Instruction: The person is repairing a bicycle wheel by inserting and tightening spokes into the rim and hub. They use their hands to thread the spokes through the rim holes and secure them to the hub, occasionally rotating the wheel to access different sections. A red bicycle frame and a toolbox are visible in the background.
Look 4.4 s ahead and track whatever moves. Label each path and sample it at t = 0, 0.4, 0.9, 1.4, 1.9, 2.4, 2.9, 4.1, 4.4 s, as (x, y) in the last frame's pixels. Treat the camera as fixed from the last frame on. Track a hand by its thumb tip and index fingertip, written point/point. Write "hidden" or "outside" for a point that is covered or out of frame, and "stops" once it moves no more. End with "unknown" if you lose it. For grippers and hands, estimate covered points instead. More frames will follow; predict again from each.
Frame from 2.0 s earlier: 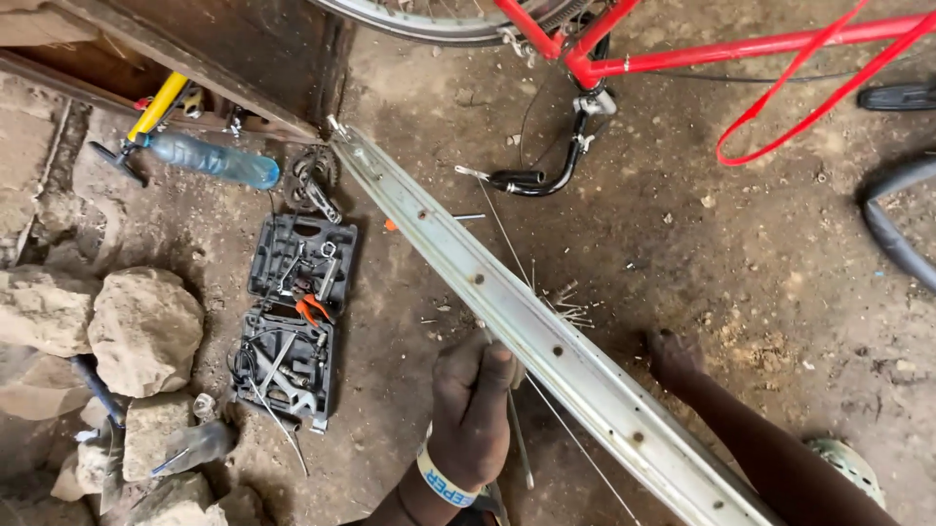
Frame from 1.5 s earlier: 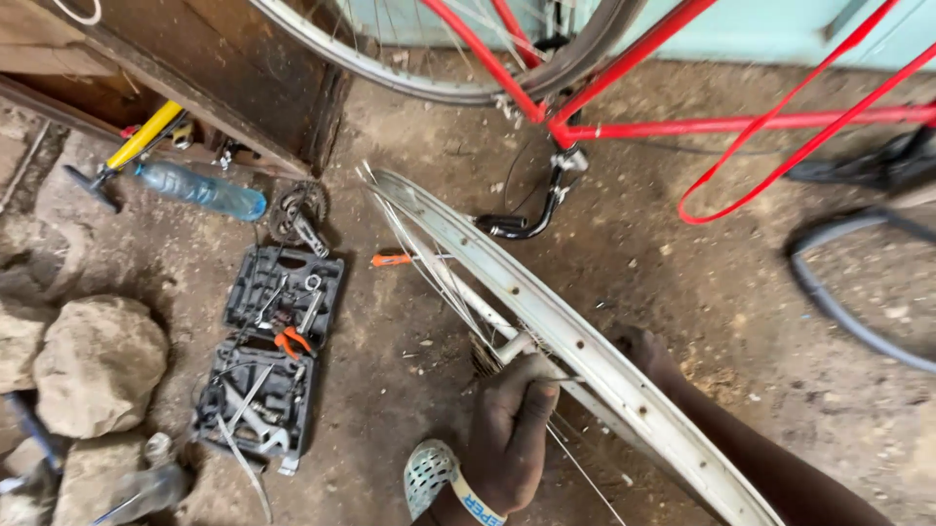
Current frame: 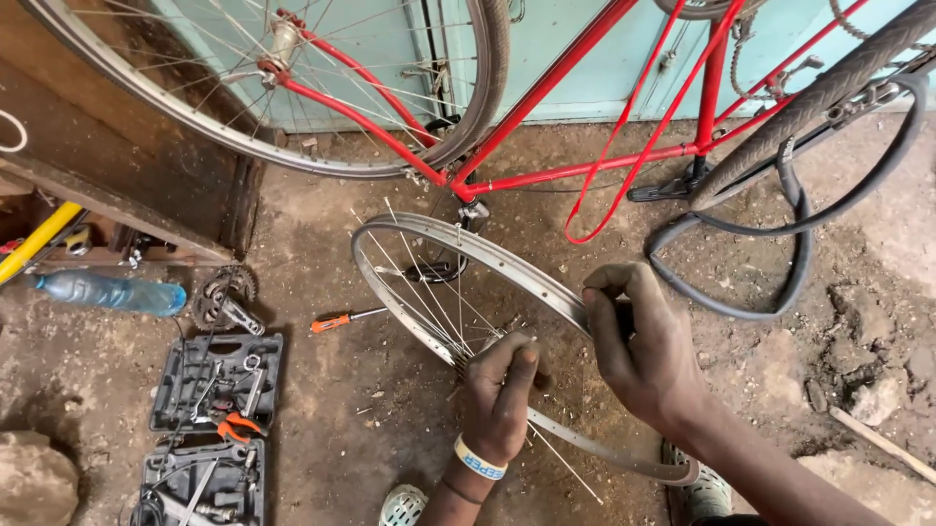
silver bicycle wheel rim with hub and loose spokes: (512, 343) (527, 342) (523, 351) (518, 344) (504, 350) (512, 359) (528, 368) stops
left hand: (528, 351)/(548, 377) (524, 334)/(544, 364) (530, 340)/(544, 376) (532, 339)/(545, 369) (537, 347)/(550, 357) (574, 347)/(591, 361) (570, 345)/(579, 378) (578, 355)/(583, 388) (579, 354)/(591, 376)
right hand: (594, 297)/(593, 292) (595, 299)/(594, 299) (585, 306)/(585, 310) (592, 316)/(591, 318) (584, 315)/(580, 318) (577, 321)/(558, 321) (582, 331)/(560, 325) (558, 339)/(592, 348) (555, 341)/(604, 343)

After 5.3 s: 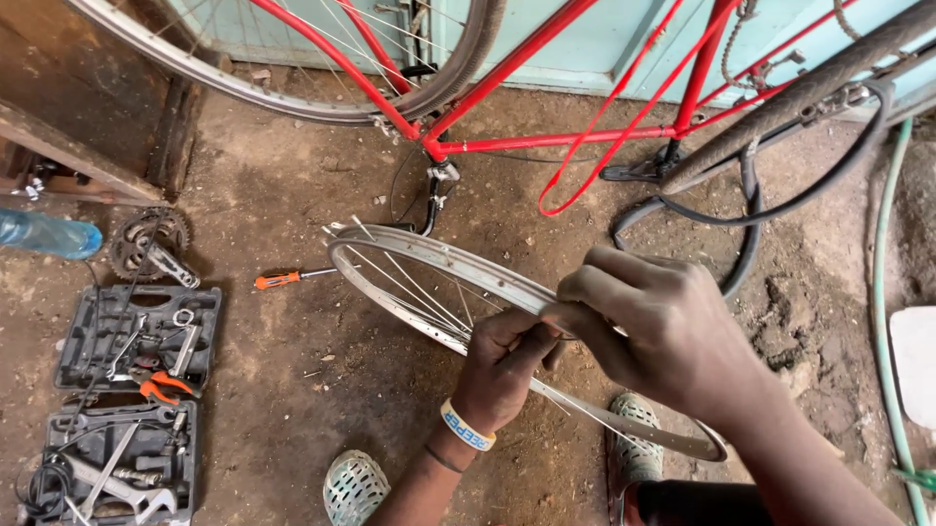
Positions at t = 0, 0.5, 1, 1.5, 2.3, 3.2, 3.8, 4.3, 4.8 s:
silver bicycle wheel rim with hub and loose spokes: (519, 339) (517, 323) (457, 294) (424, 292) (432, 289) (421, 296) (463, 285) (453, 299) (450, 296)
left hand: (561, 328)/(565, 353) (493, 301)/(504, 317) (474, 295)/(489, 306) (419, 294)/(426, 324) (436, 291)/(445, 321) (449, 282)/(430, 259) (497, 301)/(499, 284) (483, 309)/(500, 324) (497, 313)/(525, 305)
right hand: (547, 312)/(580, 312) (586, 497)/(616, 505) (484, 420)/(494, 435) (489, 406)/(494, 419) (483, 387)/(480, 412) (581, 264)/(574, 267) (571, 273)/(572, 279) (568, 278)/(569, 280) (559, 281)/(559, 282)

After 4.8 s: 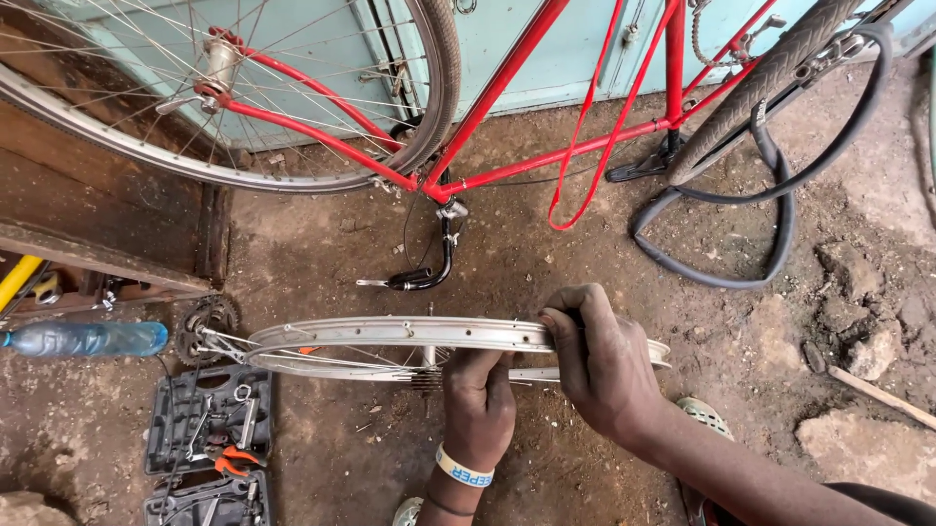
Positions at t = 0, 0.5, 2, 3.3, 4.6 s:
silver bicycle wheel rim with hub and loose spokes: (453, 346) (457, 345) (505, 382) (472, 392) (472, 395)
left hand: (505, 353)/(530, 341) (502, 353)/(521, 335) (571, 359)/(566, 357) (559, 354)/(555, 358) (562, 365)/(560, 367)
right hand: (552, 316)/(555, 316) (553, 320)/(554, 320) (582, 338)/(548, 334) (574, 361)/(550, 350) (569, 357)/(565, 346)

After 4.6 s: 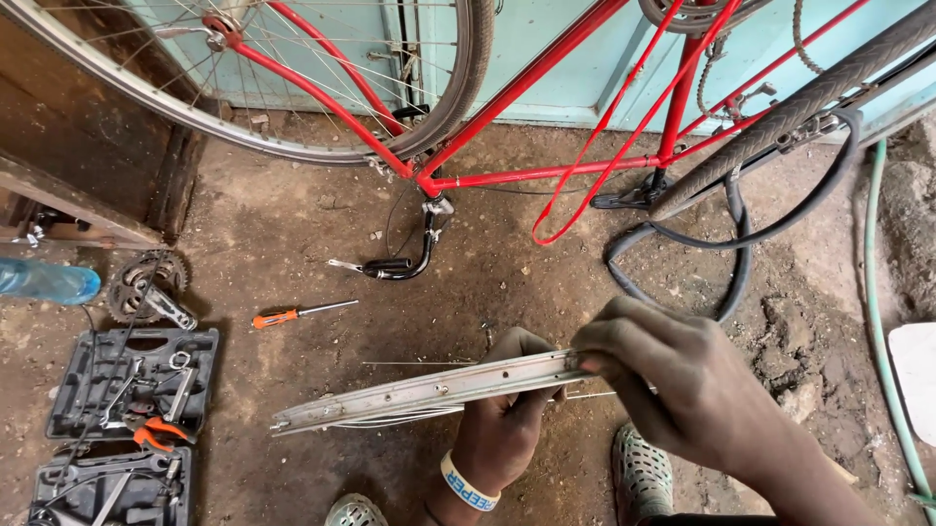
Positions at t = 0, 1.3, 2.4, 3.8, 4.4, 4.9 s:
silver bicycle wheel rim with hub and loose spokes: (475, 386) (475, 386) (540, 346) (461, 338) (489, 335) (501, 333)
left hand: (566, 368)/(560, 370) (566, 368)/(559, 371) (522, 353)/(542, 376) (458, 345)/(484, 353) (478, 349)/(488, 349) (458, 339)/(429, 348)
right hand: (592, 357)/(583, 347) (560, 356)/(600, 368) (584, 352)/(615, 330) (586, 373)/(601, 400) (623, 358)/(636, 340) (614, 340)/(612, 333)

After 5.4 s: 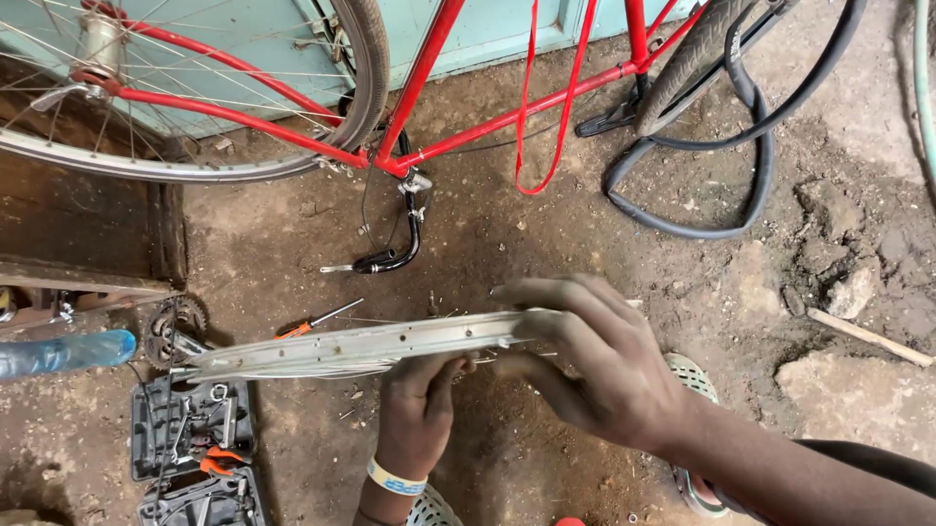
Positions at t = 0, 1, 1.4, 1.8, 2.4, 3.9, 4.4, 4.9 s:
silver bicycle wheel rim with hub and loose spokes: (417, 340) (420, 361) (422, 371) (409, 372) (413, 372) (409, 379) (399, 382) (395, 384)
left hand: (452, 360)/(471, 350) (416, 387)/(435, 396) (405, 413)/(414, 406) (397, 406)/(406, 400) (399, 402)/(405, 402) (390, 420)/(392, 392) unknown
right hand: (506, 373)/(517, 339) (455, 372)/(444, 360) (448, 395)/(442, 359) (458, 385)/(448, 358) (470, 382)/(457, 363) (461, 386)/(457, 375) (445, 393)/(448, 376) (464, 395)/(455, 360)

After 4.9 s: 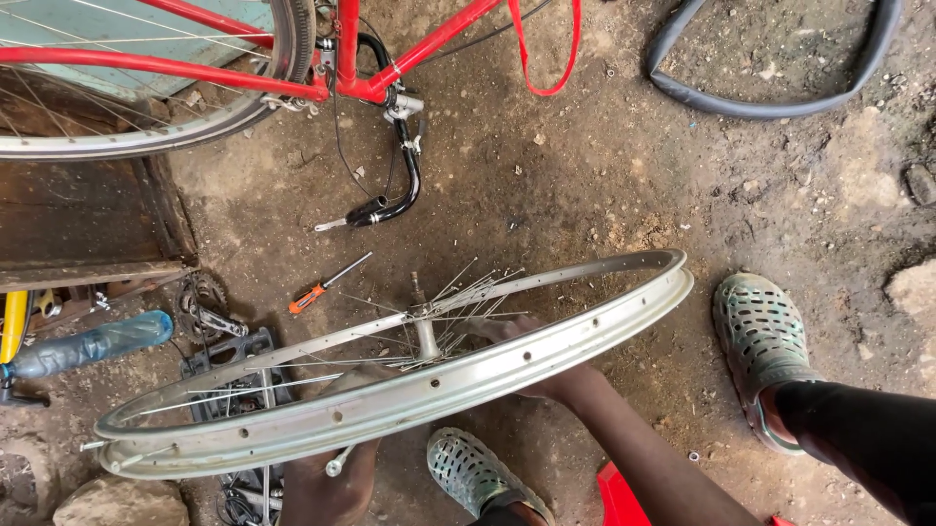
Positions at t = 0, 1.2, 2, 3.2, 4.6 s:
silver bicycle wheel rim with hub and loose spokes: (407, 364) (518, 344) (471, 390) (430, 440) (399, 418)
right hand: (487, 368)/(474, 326) (546, 348)/(571, 357) (673, 472)/(722, 496) outside outside/(376, 433)

